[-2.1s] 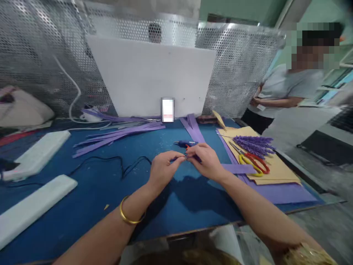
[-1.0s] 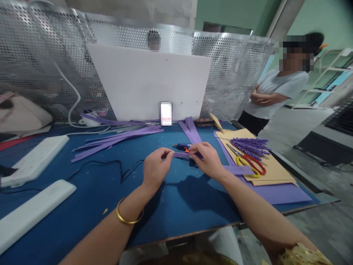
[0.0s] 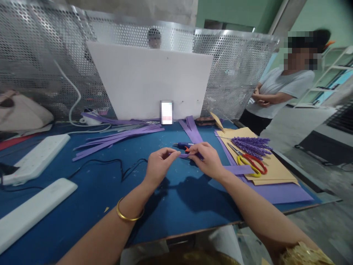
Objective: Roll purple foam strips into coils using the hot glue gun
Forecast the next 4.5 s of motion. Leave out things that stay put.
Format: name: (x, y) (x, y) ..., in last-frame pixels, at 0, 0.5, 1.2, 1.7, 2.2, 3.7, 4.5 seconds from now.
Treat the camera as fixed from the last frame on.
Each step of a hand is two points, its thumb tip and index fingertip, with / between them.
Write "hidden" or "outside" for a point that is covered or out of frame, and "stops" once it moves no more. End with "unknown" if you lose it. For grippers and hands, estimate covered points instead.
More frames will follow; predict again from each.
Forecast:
long purple foam strip: (185, 156) (184, 157) (185, 156) (168, 176) (146, 201) (171, 204) (150, 202)
blue hot glue gun: (185, 146) (185, 146) (185, 146) (185, 146) (190, 147) (197, 146) (192, 156)
left hand: (178, 150)/(178, 156) (183, 158)/(183, 159) (177, 149)/(173, 152) unknown
right hand: (190, 154)/(189, 153) (190, 157)/(187, 156) (186, 160)/(184, 150) (203, 222)/(176, 208) (189, 150)/(196, 153) (185, 155)/(191, 155) (185, 161)/(190, 163)

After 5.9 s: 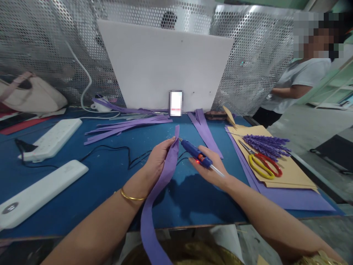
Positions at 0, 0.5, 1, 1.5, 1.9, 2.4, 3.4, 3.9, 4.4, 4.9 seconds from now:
long purple foam strip: (156, 191) (156, 192) (156, 192) (156, 190) (157, 190) (157, 190) (155, 192) (154, 189) (167, 157) (157, 184)
blue hot glue gun: (197, 154) (197, 154) (196, 154) (195, 155) (195, 155) (195, 155) (194, 156) (191, 159) (193, 162) (188, 160)
right hand: (190, 159)/(200, 161) (190, 159)/(201, 161) (190, 159)/(200, 161) (189, 160)/(200, 163) (189, 161)/(199, 163) (189, 161)/(199, 164) (188, 164)/(195, 167) (198, 163)/(197, 158) unknown

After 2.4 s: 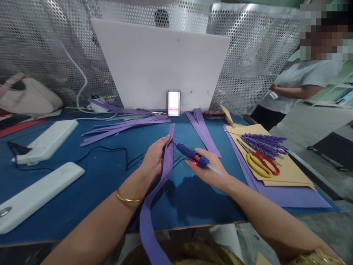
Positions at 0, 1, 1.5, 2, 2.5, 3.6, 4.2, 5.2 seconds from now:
long purple foam strip: (154, 191) (153, 193) (152, 190) (165, 158) (154, 185) (152, 191) stops
blue hot glue gun: (192, 155) (192, 156) (189, 158) (191, 162) (185, 160) (192, 152) (191, 155) (191, 156)
right hand: (187, 161)/(197, 164) (186, 165)/(192, 167) (196, 162)/(195, 158) unknown

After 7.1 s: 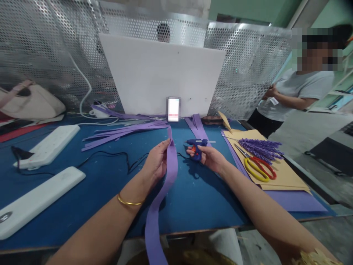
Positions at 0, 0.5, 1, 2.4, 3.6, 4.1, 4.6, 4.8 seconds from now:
long purple foam strip: (163, 192) (174, 194) (174, 192) (172, 190) (190, 149) (190, 152) stops
blue hot glue gun: (197, 146) (190, 149) (185, 153) (188, 147) stops
left hand: (173, 140)/(171, 143) (171, 137)/(168, 139) (169, 136)/(166, 139) (177, 141)/(173, 143) (185, 148)/(180, 147) (186, 154)/(185, 151) (188, 156)/(187, 156) (188, 154)/(188, 155)
right hand: (195, 149)/(192, 148) (197, 152)/(199, 141) (194, 162)/(192, 157) (192, 149)/(191, 150) (191, 153)/(198, 152) (194, 152)/(199, 153) stops

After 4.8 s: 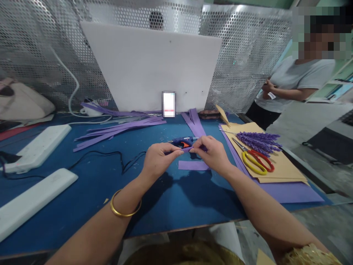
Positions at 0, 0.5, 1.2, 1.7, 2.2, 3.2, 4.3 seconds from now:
left hand: (183, 151)/(183, 152) (184, 153)/(186, 154) (184, 153)/(186, 153) (184, 153)/(185, 155) (183, 154)/(185, 157) (179, 148)/(181, 151) (179, 147)/(179, 146)
right hand: (190, 148)/(195, 151) (188, 152)/(193, 155) (188, 152)/(193, 155) (188, 153)/(192, 157) (186, 155)/(191, 157) (197, 144)/(201, 149) (195, 145)/(200, 149)

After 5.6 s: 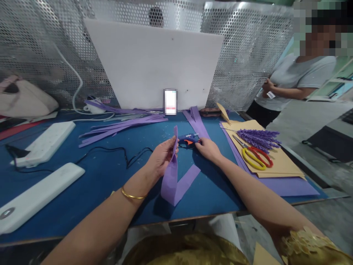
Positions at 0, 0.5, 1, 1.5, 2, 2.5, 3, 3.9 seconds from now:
long purple foam strip: (170, 184) (165, 183) (158, 184) (155, 182) stops
blue hot glue gun: (190, 140) (210, 128) (199, 137) (194, 144) stops
left hand: (178, 134)/(177, 141) (174, 132)/(174, 140) (171, 133)/(172, 139) (169, 133)/(170, 139) stops
right hand: (194, 143)/(197, 146) (198, 135)/(197, 132) (195, 142)/(192, 142) (188, 151)/(192, 149) (187, 152)/(192, 150) (188, 152)/(193, 151) (187, 152)/(193, 151) (188, 152)/(197, 153)

